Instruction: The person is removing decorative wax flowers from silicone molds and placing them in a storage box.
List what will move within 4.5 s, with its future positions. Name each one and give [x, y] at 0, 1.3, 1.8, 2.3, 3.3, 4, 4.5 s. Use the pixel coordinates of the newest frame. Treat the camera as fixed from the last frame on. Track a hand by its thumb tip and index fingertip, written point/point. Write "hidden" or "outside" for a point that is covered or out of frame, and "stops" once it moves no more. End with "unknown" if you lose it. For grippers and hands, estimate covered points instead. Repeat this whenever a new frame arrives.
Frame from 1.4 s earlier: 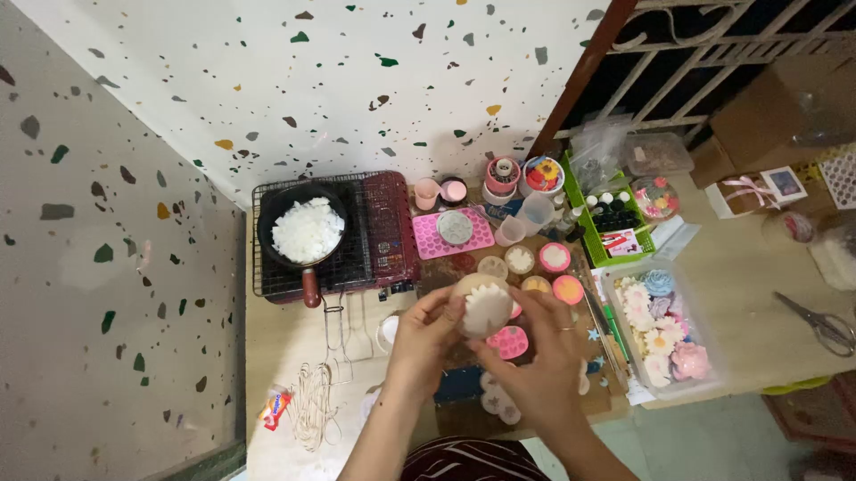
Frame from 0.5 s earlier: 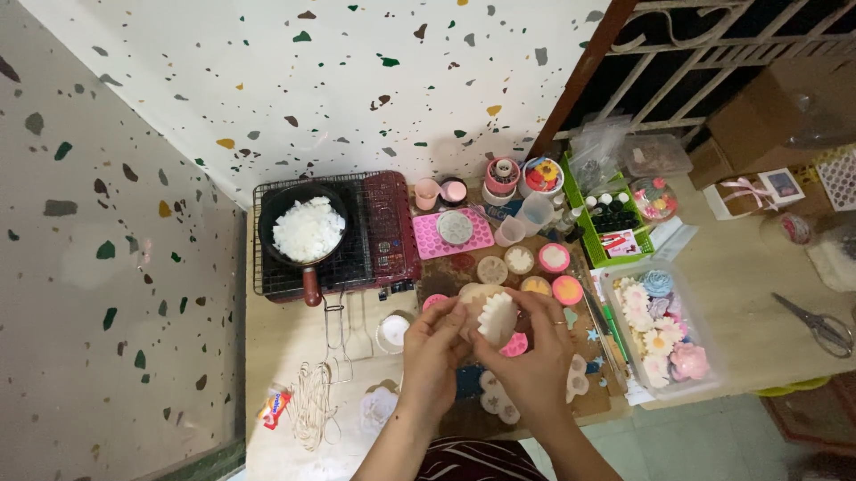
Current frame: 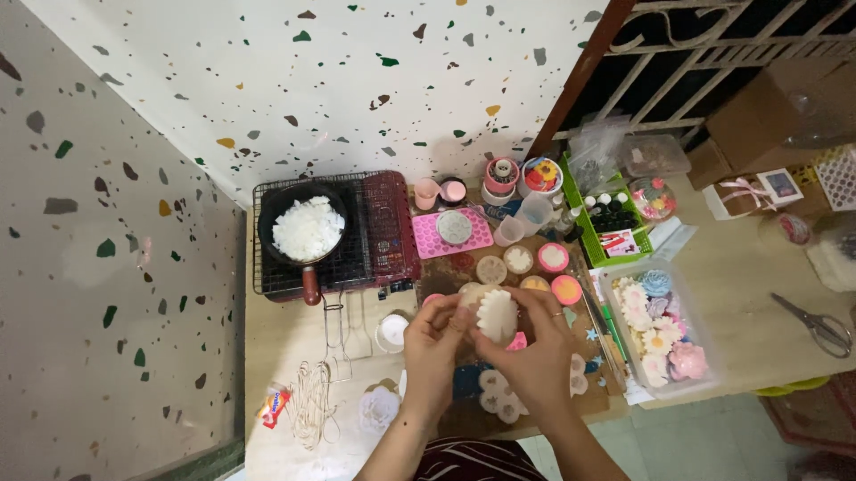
round beige silicone mold: [479, 305] [477, 302] [461, 297] [485, 298] [504, 298] [578, 304] [582, 306]
white wax flower with pink center: [496, 315] [513, 299] [549, 297] [562, 304] [567, 304] [647, 320] [659, 320]
left hand: [462, 308]/[468, 299] [472, 330]/[461, 296] [443, 317]/[439, 293] [466, 319]/[462, 292] [476, 320]/[472, 293] [539, 322]/[535, 299] [537, 320]/[536, 299]
right hand: [476, 333]/[509, 291] [513, 302]/[516, 281] [602, 288]/[546, 265] [603, 292]/[558, 270] [602, 297]/[574, 284] [657, 314]/[662, 308] [603, 322]/[595, 294]

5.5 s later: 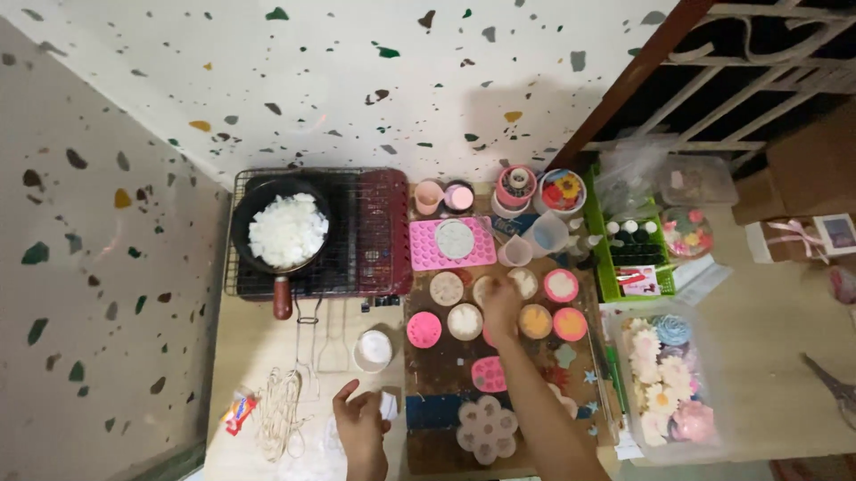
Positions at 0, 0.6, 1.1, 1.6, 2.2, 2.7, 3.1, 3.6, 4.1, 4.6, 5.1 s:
round beige silicone mold: [523, 283] [533, 287] [504, 394] [504, 416] [490, 398] [489, 394] [488, 405] [490, 410] [493, 409] [493, 404] [497, 420]
small white wax daisy with yellow center: [523, 282] [533, 286] [507, 397] [505, 419] [492, 403] [490, 399] [489, 412] [490, 409] [492, 412] [494, 409] [500, 423]
left hand: [375, 392]/[361, 383] [389, 382]/[398, 386] [511, 404]/[505, 376] [523, 432]/[521, 402] [505, 407]/[502, 379] [502, 399]/[505, 378] [496, 409]/[500, 380] [505, 418]/[498, 384] [508, 408]/[510, 387] [503, 397]/[506, 378] [501, 411]/[505, 396]
right hand: [490, 285]/[495, 276] [516, 304]/[547, 280] [510, 437]/[533, 362] [539, 406]/[534, 399] [515, 412]/[519, 405] [510, 421]/[513, 393] [512, 430]/[503, 402] [510, 436]/[511, 422] [511, 442]/[508, 413] [506, 443]/[503, 415] [521, 441]/[510, 418]

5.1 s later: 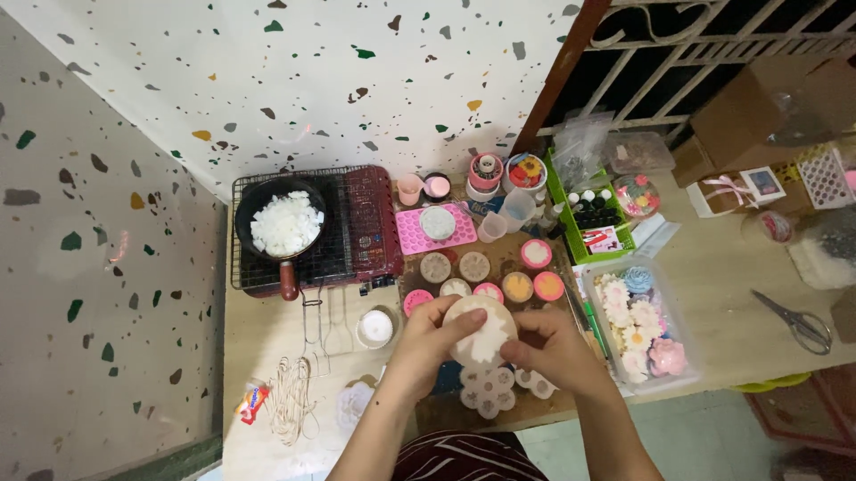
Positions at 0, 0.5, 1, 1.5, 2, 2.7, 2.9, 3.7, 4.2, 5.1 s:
round beige silicone mold: [480, 331] [479, 319] [484, 322] [476, 330] [475, 328] [484, 329] [485, 334] [481, 306] [476, 306] [460, 310]
small white wax daisy with yellow center: [483, 334] [484, 322] [485, 323] [477, 331] [474, 328] [484, 329] [485, 335] [490, 322] [534, 303] [603, 326]
left hand: [481, 318]/[485, 313] [474, 304]/[481, 299] [469, 301]/[478, 311] [474, 304]/[480, 318] [469, 300]/[481, 305] [445, 304]/[464, 307] [446, 308]/[469, 307] [460, 313]/[470, 309] [457, 308]/[465, 306] [432, 310]/[438, 306]
right hand: [503, 351]/[494, 340] [494, 360]/[489, 333] [496, 359]/[495, 335] [490, 368]/[482, 344] [488, 371]/[480, 342] [526, 309]/[496, 302] [526, 314]/[489, 306] [466, 346]/[508, 294] [514, 320]/[558, 276] [622, 333]/[604, 325]

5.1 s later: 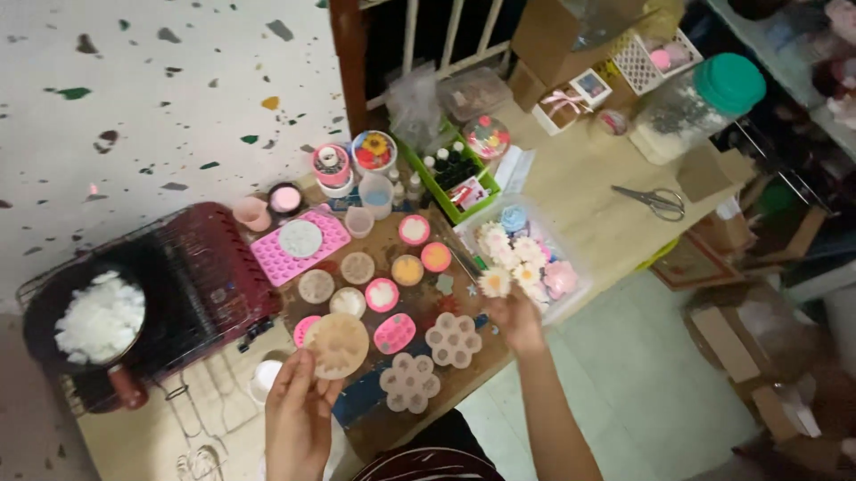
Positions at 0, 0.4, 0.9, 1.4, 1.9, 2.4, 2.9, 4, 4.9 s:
round beige silicone mold: [336, 345] [359, 344] [376, 331] [403, 262] [383, 249] stops
small white wax daisy with yellow center: [495, 282] [541, 303] [544, 305] stops
round pink silicone mold: [413, 230] [413, 230] [413, 230] [413, 230] [416, 231] [419, 232] [361, 316] [325, 411] [322, 395]
large white wax daisy with yellow center: [413, 228] [413, 228] [413, 228] [413, 228] [416, 231] [419, 232] [361, 314] [322, 409] [323, 396]
left hand: [303, 360]/[313, 350] [326, 352]/[339, 342] [345, 342]/[355, 333] [320, 375]/[325, 364] [306, 433]/[312, 422] [311, 419]/[314, 410] [350, 334]/[355, 324] [329, 427]/[323, 392] [310, 399]/[315, 375]
right hand: [515, 280]/[499, 278] [556, 291]/[551, 294] [525, 296]/[519, 286] [407, 253]/[414, 240] [402, 229]/[399, 224] [409, 248]/[429, 230] [368, 338]/[367, 294] [359, 358]/[349, 360] [362, 398]/[357, 368]

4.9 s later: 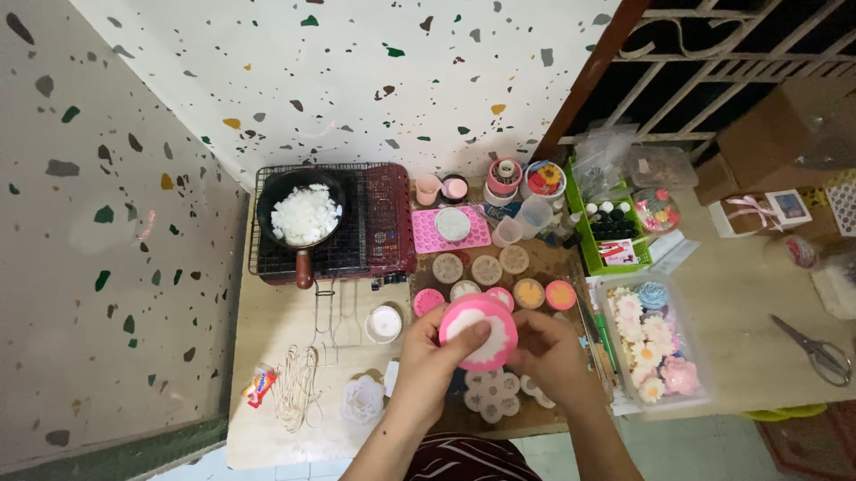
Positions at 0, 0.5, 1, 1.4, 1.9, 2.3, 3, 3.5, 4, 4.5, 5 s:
round pink silicone mold: [477, 333] [483, 350] [480, 348] [482, 336] [486, 342] [486, 362] [479, 346] [483, 338] [480, 346] [502, 327] [499, 343]
large white wax daisy with yellow center: [477, 334] [482, 351] [480, 351] [484, 338] [486, 344] [487, 362] [481, 346] [484, 339] [480, 348] [504, 333] [500, 348]
left hand: [483, 326]/[483, 314] [486, 341]/[493, 325] [485, 336]/[486, 325] [481, 321]/[483, 315] [482, 326]/[487, 313] [498, 364]/[498, 339] [487, 339]/[487, 323] [488, 331]/[485, 314] [485, 322]/[486, 327] [473, 323]/[479, 314] [462, 322]/[480, 315]
right hand: [497, 356]/[500, 331] [508, 379]/[497, 359] [504, 379]/[492, 362] [496, 379]/[495, 352] [513, 364]/[500, 346] [515, 373]/[503, 369] [499, 374]/[492, 355] [499, 390]/[496, 346] [492, 387]/[490, 356] [510, 365]/[511, 318] [546, 333]/[513, 318]

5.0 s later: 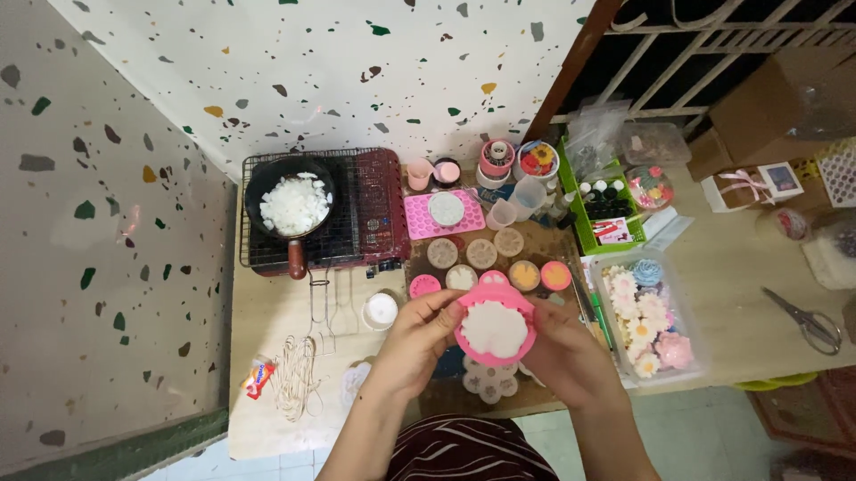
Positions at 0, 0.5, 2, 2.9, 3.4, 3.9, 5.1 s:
round pink silicone mold: [495, 325] [494, 332] [491, 312] [502, 281] [525, 253] [538, 241] [538, 241]
large white wax daisy with yellow center: [495, 329] [496, 338] [497, 322] [614, 306] [641, 335] [597, 288] [484, 282]
left hand: [457, 305]/[475, 298] [453, 307]/[477, 303] [458, 303]/[458, 286] [484, 293]/[490, 267] [531, 263]/[526, 259] [560, 245]/[578, 258] [475, 283]/[473, 270]
right hand: [541, 313]/[508, 299] [538, 315]/[499, 303] [470, 339]/[518, 292] [668, 333]/[600, 282] [679, 353]/[641, 317] [631, 285]/[602, 286] [521, 279]/[511, 274]

